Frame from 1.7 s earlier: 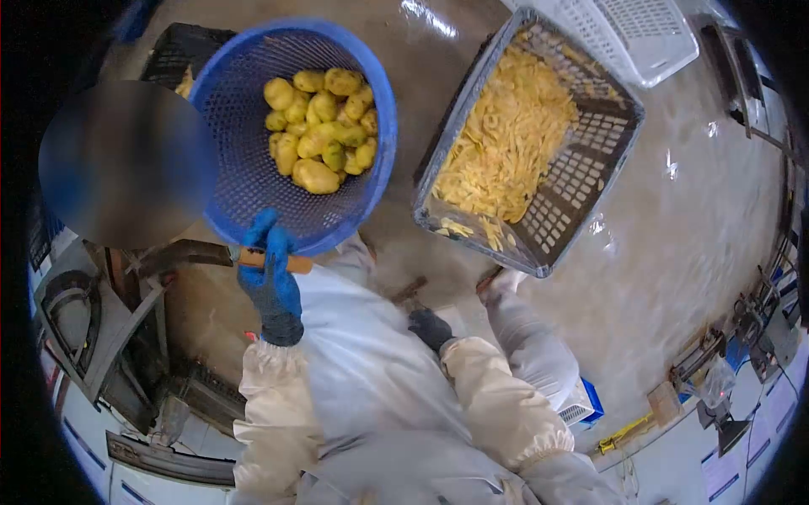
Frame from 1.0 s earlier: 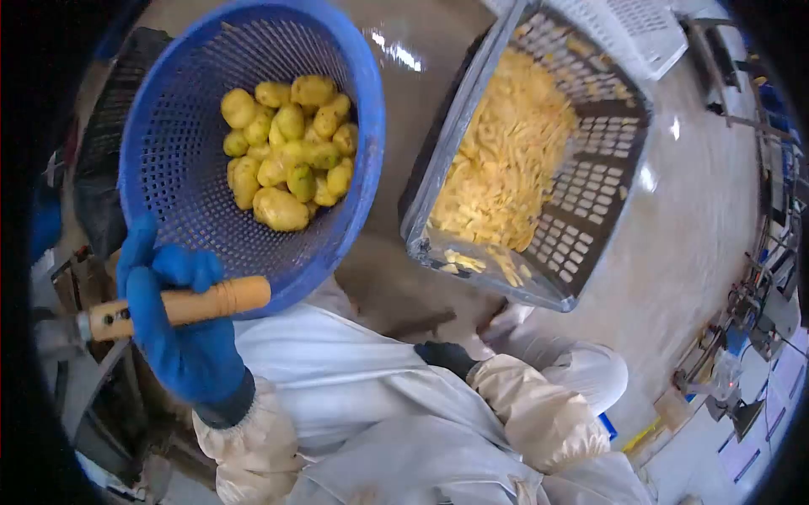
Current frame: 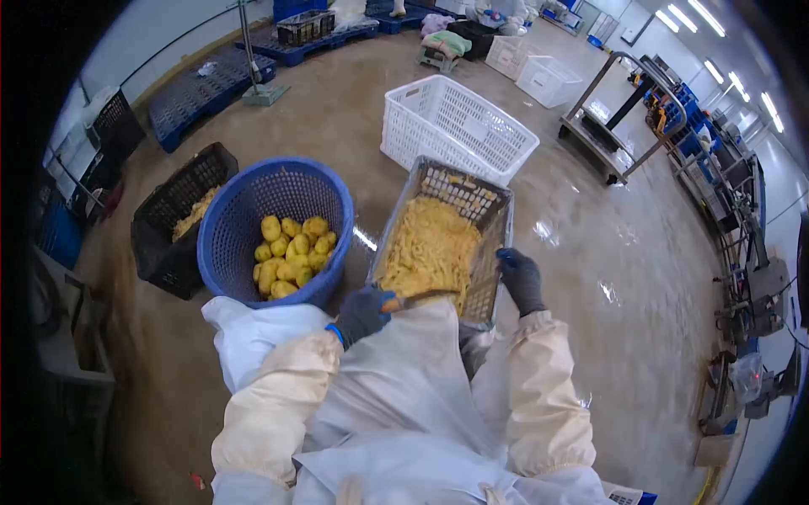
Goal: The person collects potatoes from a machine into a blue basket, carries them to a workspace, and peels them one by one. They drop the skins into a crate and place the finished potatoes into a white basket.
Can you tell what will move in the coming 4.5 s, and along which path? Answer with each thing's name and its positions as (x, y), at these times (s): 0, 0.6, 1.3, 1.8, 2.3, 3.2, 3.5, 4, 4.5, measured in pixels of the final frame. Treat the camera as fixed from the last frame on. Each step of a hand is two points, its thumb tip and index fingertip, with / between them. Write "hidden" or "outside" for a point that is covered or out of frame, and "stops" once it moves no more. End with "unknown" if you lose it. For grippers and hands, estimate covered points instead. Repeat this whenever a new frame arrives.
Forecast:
curved knife with wooden handle: (402, 303) (406, 298) (412, 292) (417, 291) (382, 293) (364, 323) (361, 313) (407, 271) (408, 238)
metal vegetable peeler: hidden (504, 173) hidden hidden hidden (480, 272) (481, 264) (510, 230) (537, 207)
white rectangular plastic basket: (458, 131) (457, 126) (474, 133) (469, 150) stops
left hand: (391, 312)/(390, 302) (401, 305)/(398, 286) (410, 300)/(394, 298) (420, 299)/(403, 293) (393, 306)/(387, 302) (375, 339)/(361, 312) (369, 326)/(358, 298) (416, 300)/(400, 275) (409, 256)/(398, 231)
right hand: (500, 260)/(498, 254) (490, 187)/(500, 177) (485, 165)/(490, 162) (538, 171)/(537, 167) (521, 240)/(519, 213) (486, 283)/(477, 268) (488, 270)/(480, 254) (519, 224)/(511, 217) (546, 196)/(538, 194)

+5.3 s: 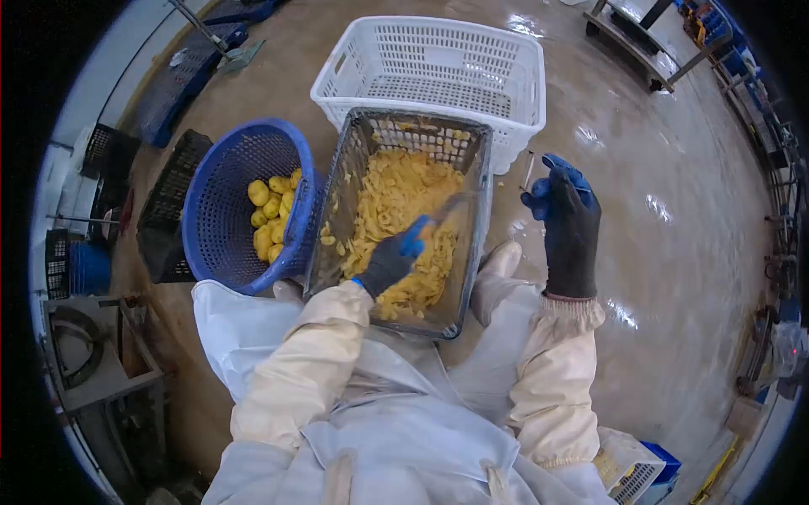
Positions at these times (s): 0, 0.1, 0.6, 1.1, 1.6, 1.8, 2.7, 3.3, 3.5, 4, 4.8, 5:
curved knife with wooden handle: (427, 229) (455, 236) (430, 240) (390, 250) (453, 228) (431, 238) (454, 232) (451, 245) (407, 259) (393, 271) (369, 245) (370, 243)
left hand: (420, 246)/(422, 221) (440, 251)/(443, 225) (421, 258)/(427, 235) (388, 263)/(390, 244) (439, 236)/(446, 225) (415, 248)/(423, 236) (436, 243)/(447, 230) (435, 255)/(443, 244) (399, 269)/(406, 257) (377, 283)/(387, 260) (366, 255)/(382, 234) (369, 256)/(384, 235)

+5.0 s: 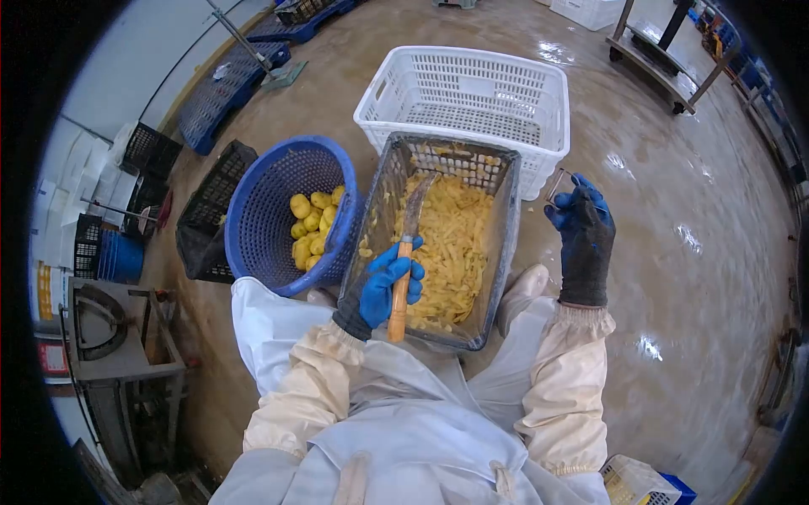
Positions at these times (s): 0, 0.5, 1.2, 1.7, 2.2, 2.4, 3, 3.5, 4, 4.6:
curved knife with wooden handle: (406, 250) (441, 246) (456, 272) (457, 258) (463, 260) (441, 259) (509, 202) (521, 187) (538, 154) (533, 145)
metal vegetable peeler: (559, 187) hidden hidden (460, 219) (481, 200) (594, 196) (581, 196) (577, 194) (572, 190) (573, 189)
left hand: (404, 259)/(418, 244) (433, 257)/(455, 250) (452, 284)/(467, 280) (455, 273)/(468, 267) (460, 276)/(471, 269) (444, 276)/(456, 264) (513, 183)/(516, 191) (526, 171)/(526, 178) (548, 160)/(542, 148) (537, 151)/(531, 148)
right hand: (586, 192)/(575, 178) (485, 213)/(481, 214) (562, 189)/(549, 192) (466, 220)/(460, 231) (491, 210)/(484, 210) (611, 200)/(602, 192) (613, 201)/(601, 187) (609, 199)/(595, 185) stops

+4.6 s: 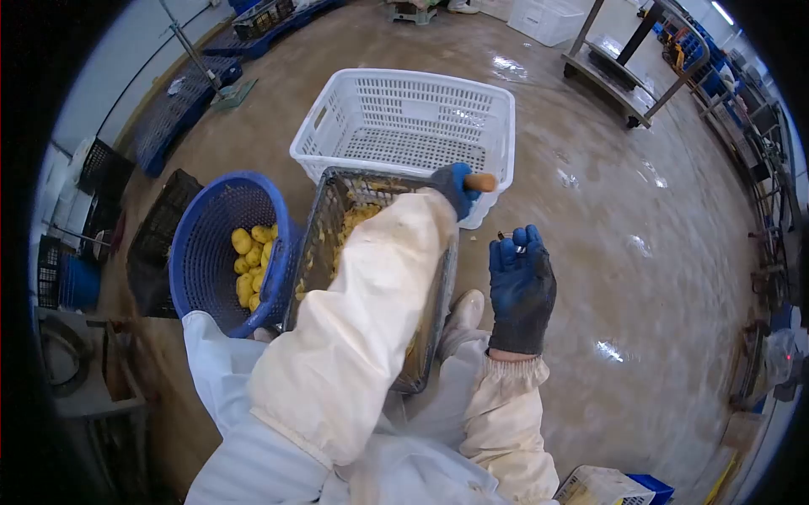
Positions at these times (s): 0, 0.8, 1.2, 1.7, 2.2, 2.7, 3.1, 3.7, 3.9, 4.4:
curved knife with wooden handle: (470, 183) (432, 203) (459, 202) (451, 194) stops
metal vegetable peeler: (508, 240) (507, 240) (502, 239) (516, 247) (412, 247) (393, 235) (333, 265) (257, 297) (336, 207) (265, 265)
yellow potato: hidden hidden hidden hidden hidden (295, 261) (219, 241) (254, 274) (267, 301) (247, 285)
left hand: (474, 189)/(468, 186) (440, 174)/(448, 190) (470, 203)/(466, 195) (373, 226)/(378, 234) (244, 269)/(238, 263) (289, 271)/(292, 260) (215, 236)/(229, 225) (259, 284)/(267, 268) (252, 273)/(277, 275) (233, 260)/(255, 262)
right hand: (542, 248)/(530, 229) (542, 246)/(528, 229) (537, 249)/(527, 229) (538, 248)/(528, 227) (409, 248)/(422, 228) (385, 241)/(404, 222) (338, 259)/(338, 250) (261, 286)/(266, 278) (334, 198)/(333, 201) (269, 246)/(267, 242)

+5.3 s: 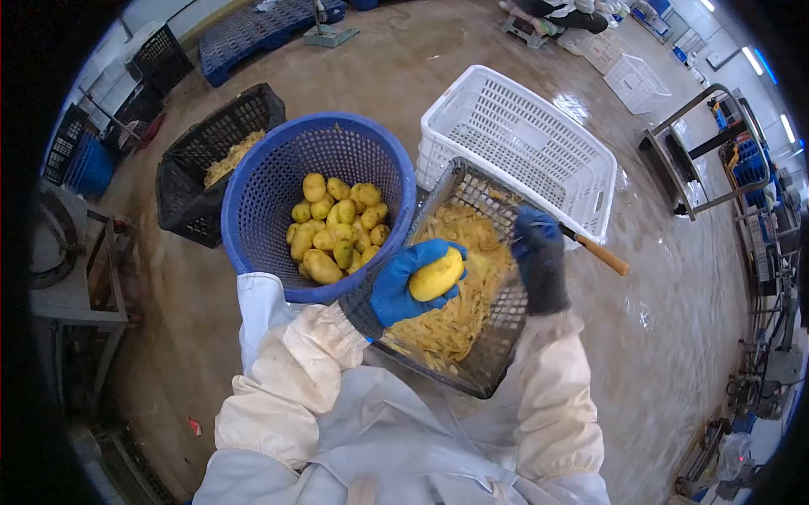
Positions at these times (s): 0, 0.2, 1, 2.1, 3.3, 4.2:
metal vegetable peeler: (514, 230) (456, 269) (474, 255) (507, 240) (490, 246) (494, 246)
yellow potato: (436, 274) (428, 248) (434, 257) (435, 273) stops
left hand: (424, 233)/(456, 247) (414, 220)/(450, 229) (420, 226)/(455, 242) (432, 239)/(457, 255) (427, 236)/(459, 253) (426, 234)/(461, 249)
right hand: (511, 226)/(508, 220) (466, 255)/(467, 240) (483, 245)/(482, 239) (509, 229)/(503, 228) (490, 236)/(489, 230) (495, 235)/(492, 234)

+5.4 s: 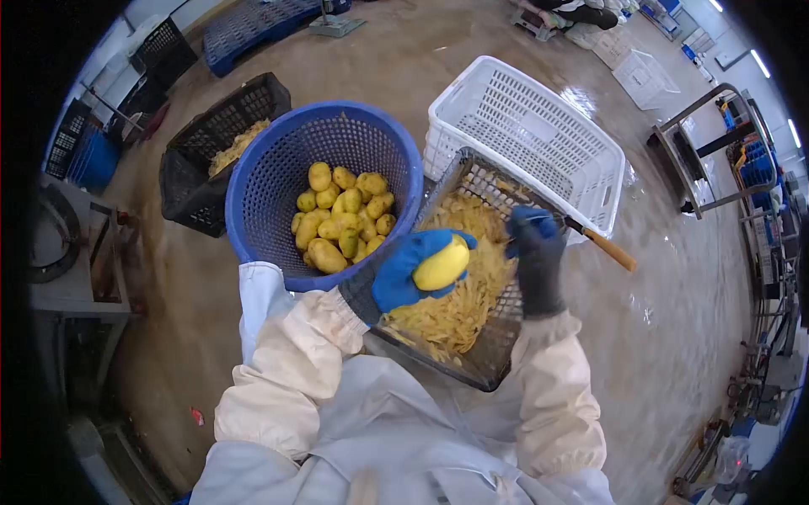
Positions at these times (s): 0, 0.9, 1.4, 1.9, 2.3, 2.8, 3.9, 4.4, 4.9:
metal vegetable peeler: (513, 232) (510, 236) (523, 239) (528, 241) (507, 237) (528, 235) (473, 253) (467, 242) (515, 222)
yellow potato: (441, 264) (455, 250) (457, 254) (459, 247) (456, 238) (459, 253) (454, 242) (434, 225) (432, 233)
left hand: (433, 222)/(462, 236) (463, 275)/(464, 221) (468, 284)/(469, 211) (465, 271)/(465, 209) (451, 243)/(465, 212) (445, 241)/(470, 225) (462, 251)/(464, 223) (425, 206)/(441, 209) (423, 208)/(441, 213)
right hand: (493, 234)/(491, 232) (525, 219)/(513, 223) (526, 218)/(518, 219) (538, 217)/(528, 219) (526, 223)/(513, 227) (531, 214)/(521, 217) (504, 229)/(487, 235) (482, 237)/(478, 232) (519, 215)/(516, 215)

